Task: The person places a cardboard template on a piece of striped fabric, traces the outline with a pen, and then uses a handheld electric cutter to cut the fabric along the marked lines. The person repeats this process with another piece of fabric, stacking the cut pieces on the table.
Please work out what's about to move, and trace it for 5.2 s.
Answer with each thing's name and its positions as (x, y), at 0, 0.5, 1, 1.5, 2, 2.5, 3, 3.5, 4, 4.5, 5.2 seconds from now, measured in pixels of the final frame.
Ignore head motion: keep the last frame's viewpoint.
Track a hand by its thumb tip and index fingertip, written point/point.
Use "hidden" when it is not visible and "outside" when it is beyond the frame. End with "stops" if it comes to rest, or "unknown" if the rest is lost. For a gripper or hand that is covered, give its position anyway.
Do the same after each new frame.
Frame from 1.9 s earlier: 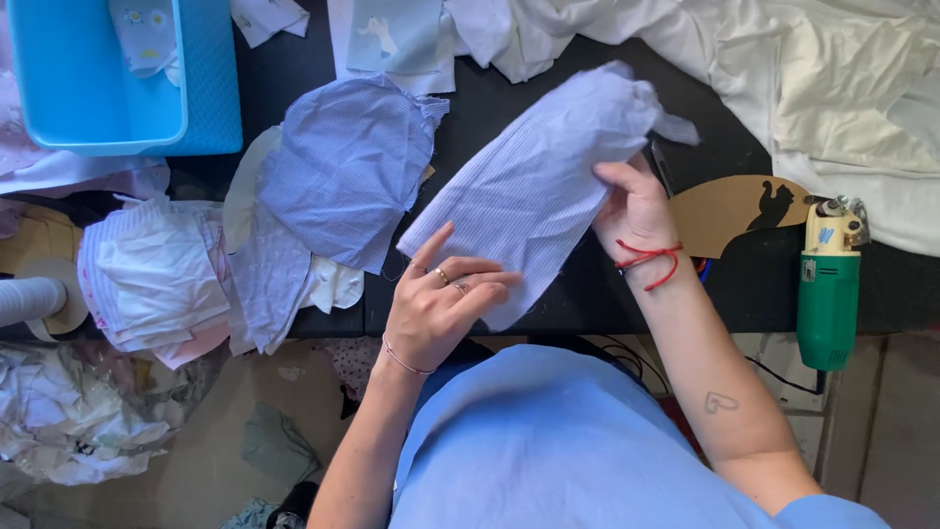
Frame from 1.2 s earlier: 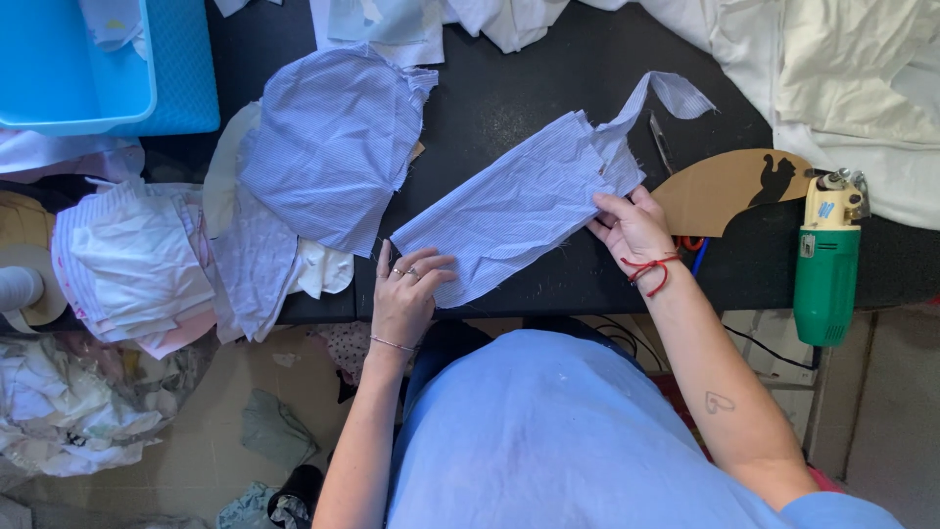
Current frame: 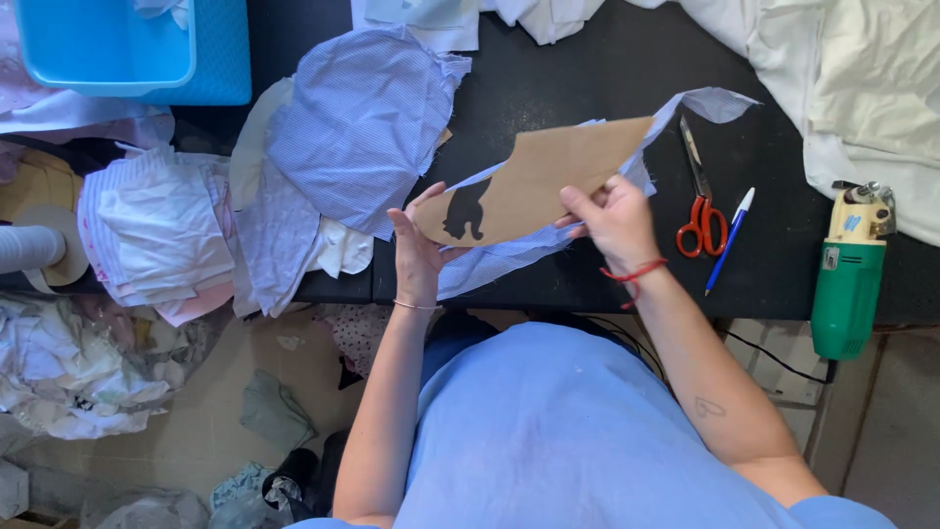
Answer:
brown cardboard template: (536, 179) (509, 197) (569, 106) (511, 205) (507, 207) (505, 211) (506, 209) (513, 210) stops
left hand: (382, 210)/(438, 185) (436, 239)/(426, 225) (475, 230)/(463, 212) (424, 224)/(416, 209) (418, 217)/(417, 207) (482, 233)/(467, 195) (484, 231)/(472, 192) (494, 237)/(483, 193) (488, 237)/(482, 193) (514, 239)/(535, 217) (542, 238)/(547, 216)
right hand: (562, 190)/(572, 183) (565, 182)/(595, 150) (572, 183)/(573, 166) (506, 237)/(489, 219) (506, 248)/(500, 218) (507, 249)/(499, 220) (508, 249)/(500, 218) (571, 235)/(580, 190) (617, 191)/(614, 175) (601, 202)/(609, 172) (603, 203)/(614, 180)

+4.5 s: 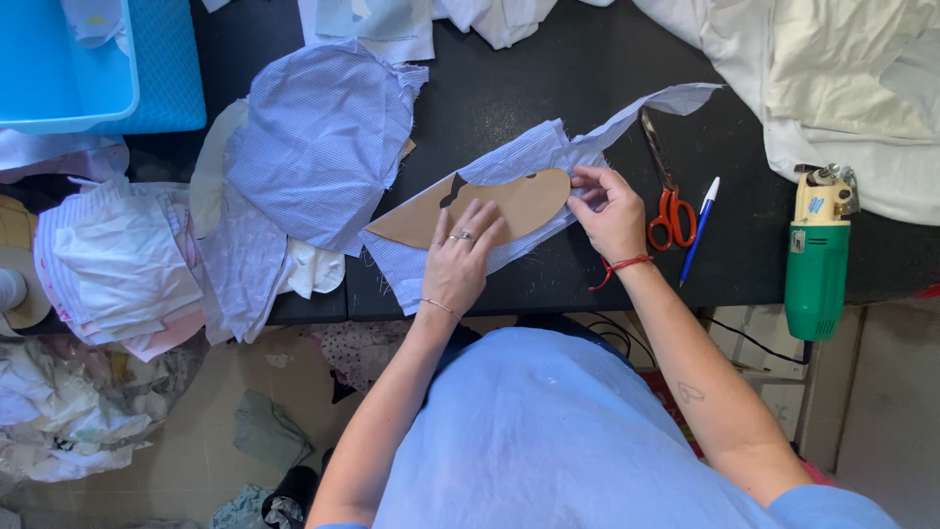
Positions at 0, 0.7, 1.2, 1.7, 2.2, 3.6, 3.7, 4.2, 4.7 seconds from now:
blue striped fabric piece with a trailing strip: (488, 210) (488, 210) (488, 210) (488, 210) (488, 210) (488, 204) (486, 206) (487, 200) (463, 167)
brown cardboard template: (476, 210) (478, 209) (483, 212) (477, 212) (477, 212) (689, 85) stops
left hand: (485, 244)/(504, 220) (513, 240)/(516, 219) (444, 238)/(454, 230) (380, 233)/(385, 222) (424, 231)/(407, 204) (442, 273)/(437, 274) (439, 271)/(435, 272) (418, 222)/(419, 220) (371, 249)/(347, 242)
right hand: (569, 201)/(573, 170) (571, 201)/(580, 177) (562, 201)/(574, 184) (560, 204)/(573, 180) (556, 204)/(570, 183) (587, 189)/(615, 184) (592, 186)/(608, 186) (575, 174)/(581, 178) (582, 189)/(596, 181)

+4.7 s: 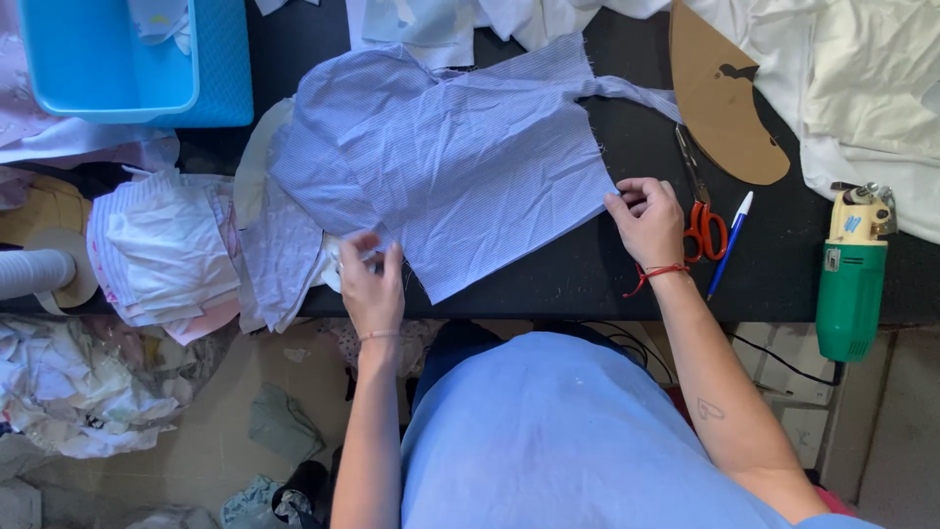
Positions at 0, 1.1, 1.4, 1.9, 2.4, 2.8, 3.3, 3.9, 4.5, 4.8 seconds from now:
blue striped fabric piece with a trailing strip: (492, 169) (505, 173) (508, 174) (520, 179) (533, 195) (515, 196) (522, 214) (512, 208) stops
left hand: (399, 245)/(376, 238) (463, 304)/(454, 303) (467, 300)/(453, 303) (510, 318)/(499, 315) (528, 334)/(525, 330) (482, 314)/(489, 318) (414, 273)/(404, 256) (423, 260)/(390, 243) (508, 228)/(501, 193) (476, 248)/(443, 210)
right hand: (608, 195)/(622, 188) (634, 217)/(651, 207) (578, 258)/(575, 275) (552, 257)/(566, 249) (643, 249)/(630, 210) (617, 211)/(619, 211) (604, 202)/(606, 185) (576, 161)/(595, 162) (507, 222)/(499, 185) (549, 205)/(563, 154)

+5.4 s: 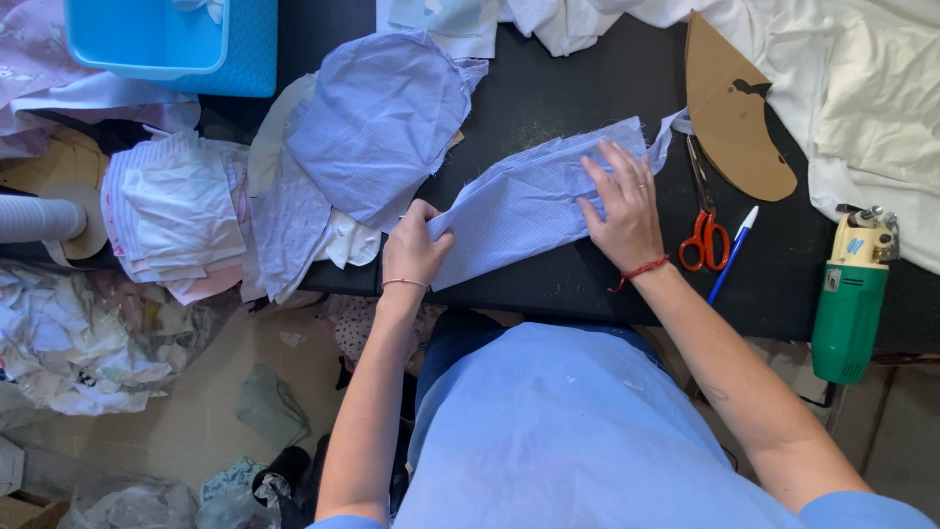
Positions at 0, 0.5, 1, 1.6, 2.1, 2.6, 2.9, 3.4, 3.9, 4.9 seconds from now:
blue striped fabric piece with a trailing strip: (536, 201) (523, 211) (520, 180) (528, 222) stops
brown cardboard template: (733, 112) (733, 112) (733, 112) (733, 112) (733, 112) (733, 116) (805, 91) (497, 224) (493, 224) (511, 223)
left hand: (453, 234)/(438, 222) (461, 226)/(459, 212) (441, 232)/(458, 234) (509, 205)/(527, 187) (471, 231)/(430, 193) (424, 208)/(419, 189) (404, 189)/(407, 166) (415, 215)/(404, 205) (411, 216)/(397, 207) (505, 240)/(498, 200)
right hand: (580, 199)/(583, 158) (562, 194)/(550, 151) (636, 179)/(624, 184) (537, 205)/(515, 184) (590, 186)/(611, 147) (725, 163)/(752, 155) (791, 129)/(816, 126) (544, 226)/(530, 204) (535, 221)/(533, 202) (595, 216)/(599, 201)

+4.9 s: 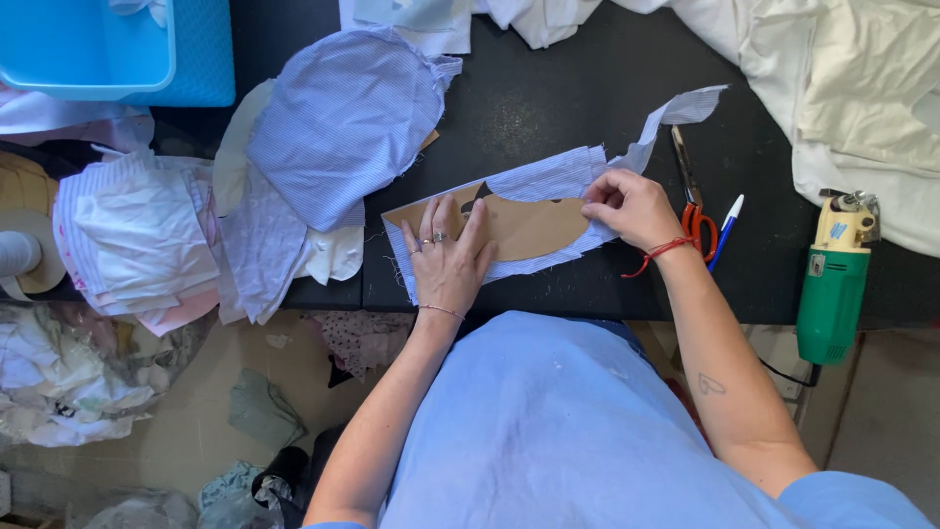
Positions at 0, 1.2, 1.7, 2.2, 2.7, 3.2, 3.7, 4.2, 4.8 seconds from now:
blue pen with white cap: (726, 232) (705, 192) (537, 207) (610, 203) (632, 218) (592, 276) (447, 233) (491, 245) (618, 207)
left hand: (491, 242)/(481, 203) (500, 245)/(481, 202) (497, 242)/(478, 198) (503, 243)/(484, 194) (554, 233)/(569, 217) (554, 226)/(578, 214) (394, 216)/(405, 214) (392, 220)/(408, 220) (386, 218)/(417, 217)
right hand: (582, 213)/(586, 198) (691, 173)/(715, 188) (515, 202)/(509, 191) (588, 198)/(583, 193) (608, 207)/(607, 203) (576, 262)/(576, 260) (433, 235)/(423, 231) (474, 252)/(468, 250) (589, 216)/(587, 212)

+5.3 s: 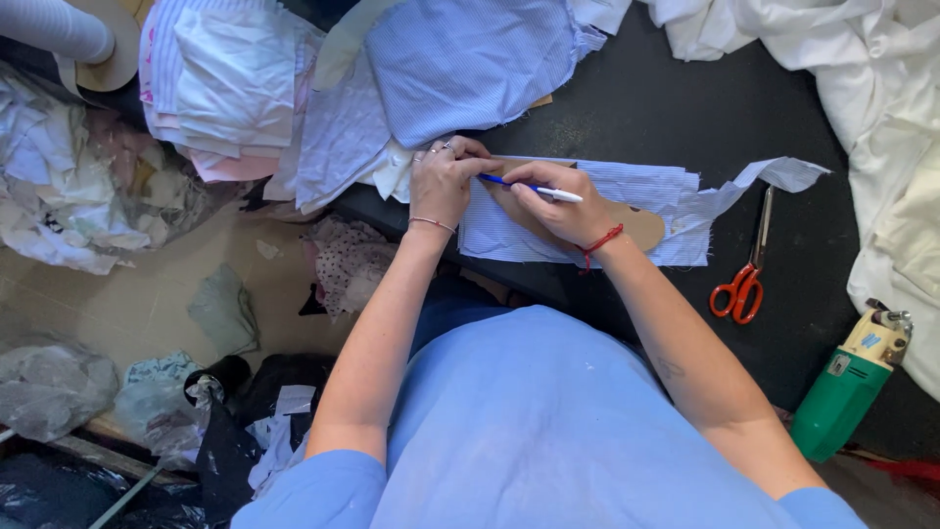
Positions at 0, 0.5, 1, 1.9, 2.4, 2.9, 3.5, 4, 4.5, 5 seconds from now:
brown cardboard template: (561, 207) (561, 207) (567, 208) (477, 34) stops
blue pen with white cap: (530, 187) (610, 240) (830, 290) (802, 294) stops
green electric rotary cutter: (852, 381) (852, 381) (852, 381) (792, 388) (629, 340) (620, 346) (627, 316) (650, 287) (676, 290) (705, 284)
left hand: (471, 162)/(497, 171) (475, 161)/(500, 169) (492, 182)/(496, 161) (612, 239)/(633, 214) (621, 248)/(653, 194) (612, 258)/(651, 193) (616, 243)/(651, 192) unknown
right hand: (515, 187)/(504, 177) (584, 240)/(576, 235) (802, 280)/(813, 307) (800, 399)/(772, 372) (604, 331)/(633, 339) (592, 336)/(623, 347) (605, 300)/(630, 317) (619, 262)/(639, 287) (648, 277)/(674, 291) (672, 281)/(700, 279)

